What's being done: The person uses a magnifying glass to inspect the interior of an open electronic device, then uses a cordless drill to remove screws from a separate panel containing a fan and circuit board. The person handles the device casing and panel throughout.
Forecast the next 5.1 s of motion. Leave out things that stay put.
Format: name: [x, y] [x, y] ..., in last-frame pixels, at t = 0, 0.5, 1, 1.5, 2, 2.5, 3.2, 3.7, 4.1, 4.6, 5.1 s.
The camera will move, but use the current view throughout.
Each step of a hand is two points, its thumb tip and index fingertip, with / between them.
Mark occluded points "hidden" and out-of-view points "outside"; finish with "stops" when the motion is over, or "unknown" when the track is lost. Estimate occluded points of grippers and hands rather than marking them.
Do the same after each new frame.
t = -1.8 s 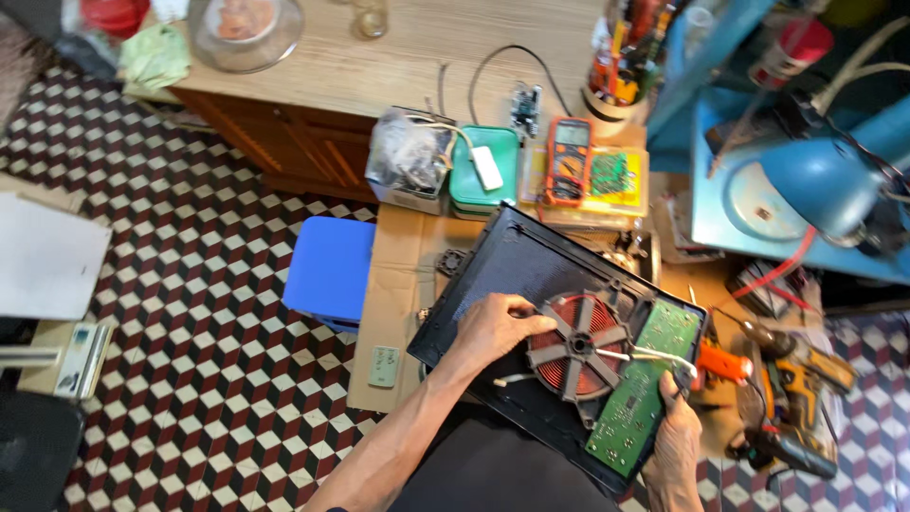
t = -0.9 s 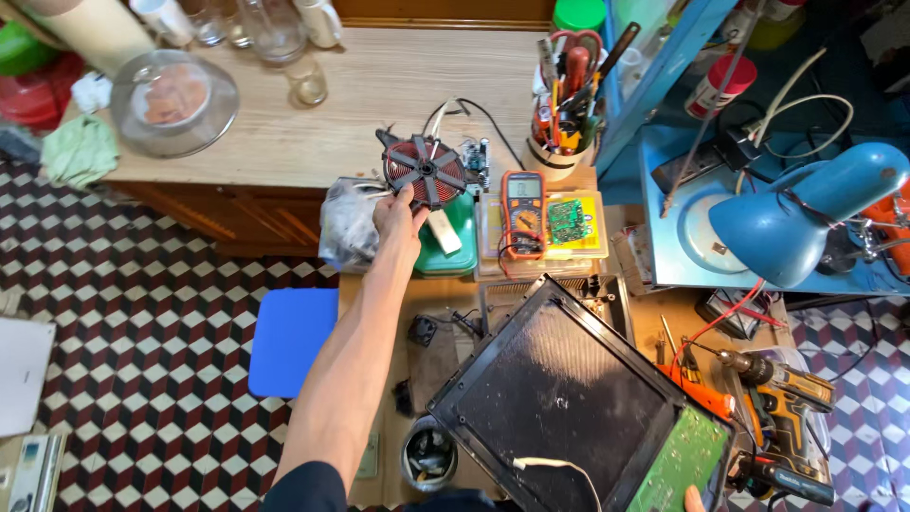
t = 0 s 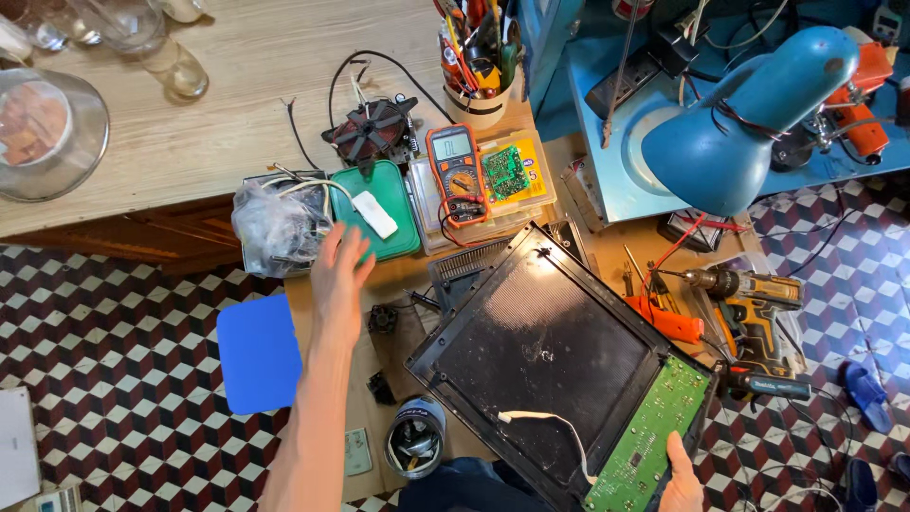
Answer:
black cooktop panel with green circuit board: [562, 373] [476, 356] [434, 365] [630, 451] [767, 488] [814, 415] [767, 350] [751, 351] [753, 349] [727, 352] [719, 345]
left hand: [350, 237]/[345, 227] [410, 395]/[436, 384] [353, 415]/[366, 386] [550, 377]/[559, 404] [690, 447]/[655, 426] [704, 354]/[685, 350] [614, 360]/[611, 354] [617, 361]/[612, 357] [642, 363]/[634, 358] [628, 374]/[621, 357] [630, 382]/[619, 366]
right hand: [674, 433]/[647, 419] [594, 400]/[569, 390] [630, 409]/[604, 384] [714, 465]/[693, 445] outside [895, 452]/[881, 435] [837, 355]/[820, 343] [823, 355]/[807, 340] [823, 360]/[808, 346] [793, 355]/[780, 346] [784, 344]/[770, 335]

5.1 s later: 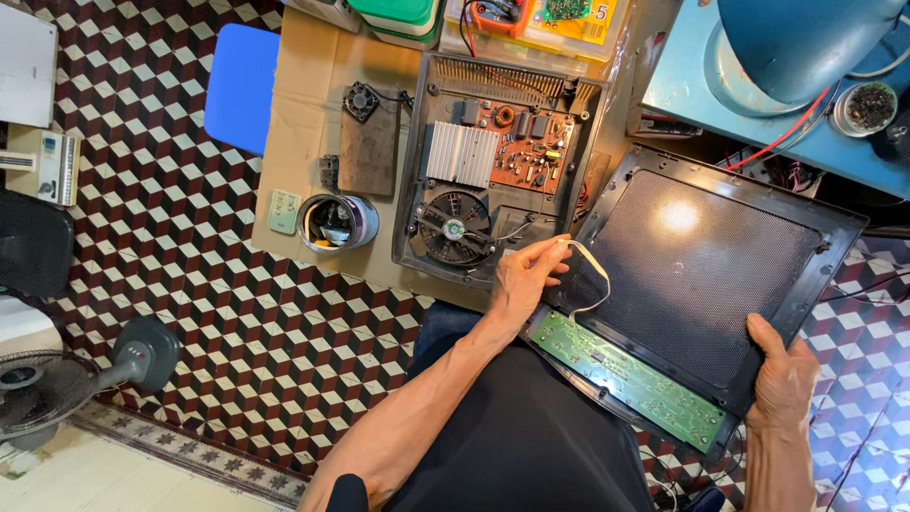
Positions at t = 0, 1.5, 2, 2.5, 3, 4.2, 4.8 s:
black cooktop panel with green circuit board: [688, 292] [689, 289] [677, 288] [605, 265] [462, 173] [494, 145] [493, 144]
yellow and black cordless drill: [754, 297] [754, 297] [754, 297] [754, 297] [754, 297] [754, 298] [880, 444]
left hand: [559, 249]/[565, 238] [546, 240]/[551, 243] [540, 234]/[543, 240] [489, 198]/[488, 199] [359, 127]/[396, 147] [433, 185]/[428, 209] [414, 86]/[393, 78]
right hand: [756, 322]/[752, 311] [764, 315]/[759, 306] [755, 319]/[749, 305] [685, 289]/[676, 278] [565, 160]/[584, 150] [716, 317]/[733, 321] [815, 446]/[837, 417]

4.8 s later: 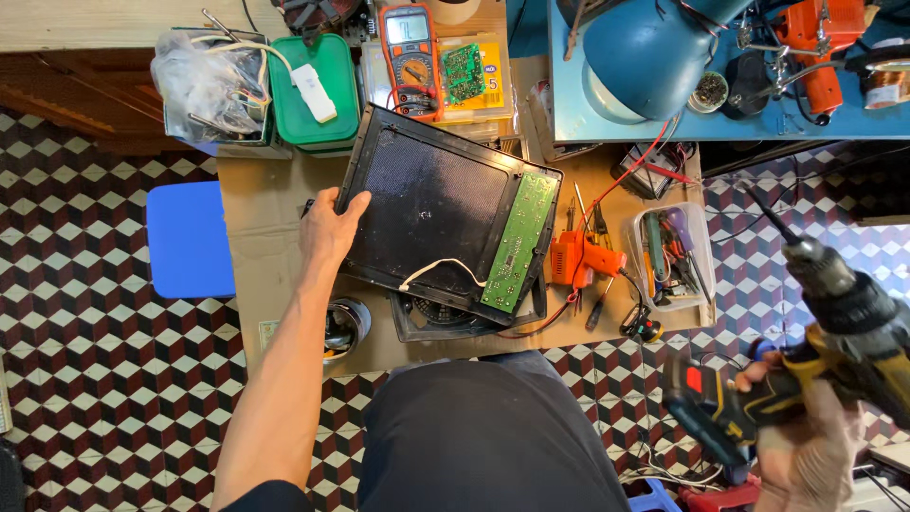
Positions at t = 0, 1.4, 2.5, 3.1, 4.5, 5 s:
black cooktop panel with green circuit board: [446, 216] [433, 247] [423, 252] [411, 247] [434, 244] [435, 245]
yellow and black cordless drill: [839, 356] [597, 268] [535, 240] [552, 268] [596, 328] [590, 319]
left hand: [362, 195]/[336, 192] [386, 293]/[374, 293] [377, 295]/[377, 291] [371, 305]/[350, 292] [516, 273]/[505, 267] [517, 273]/[506, 267]
right hand: [802, 376]/[803, 345] [569, 289]/[594, 266] [521, 265]/[544, 246] [529, 292]/[551, 278] [572, 356]/[583, 340] [568, 347]/[580, 329]

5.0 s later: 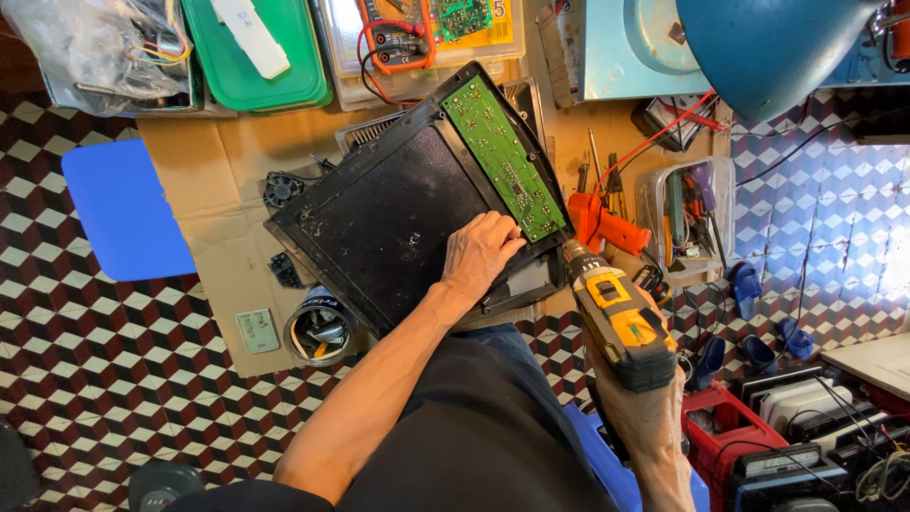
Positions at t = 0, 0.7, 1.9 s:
yellow and black cordless drill: [621, 321] [617, 323] [581, 320]
left hand: [522, 244]/[510, 238] [521, 242]/[506, 238] [544, 233]/[547, 221]
right hand: [590, 346]/[602, 323] [588, 349]/[611, 314] [565, 350]/[615, 284]

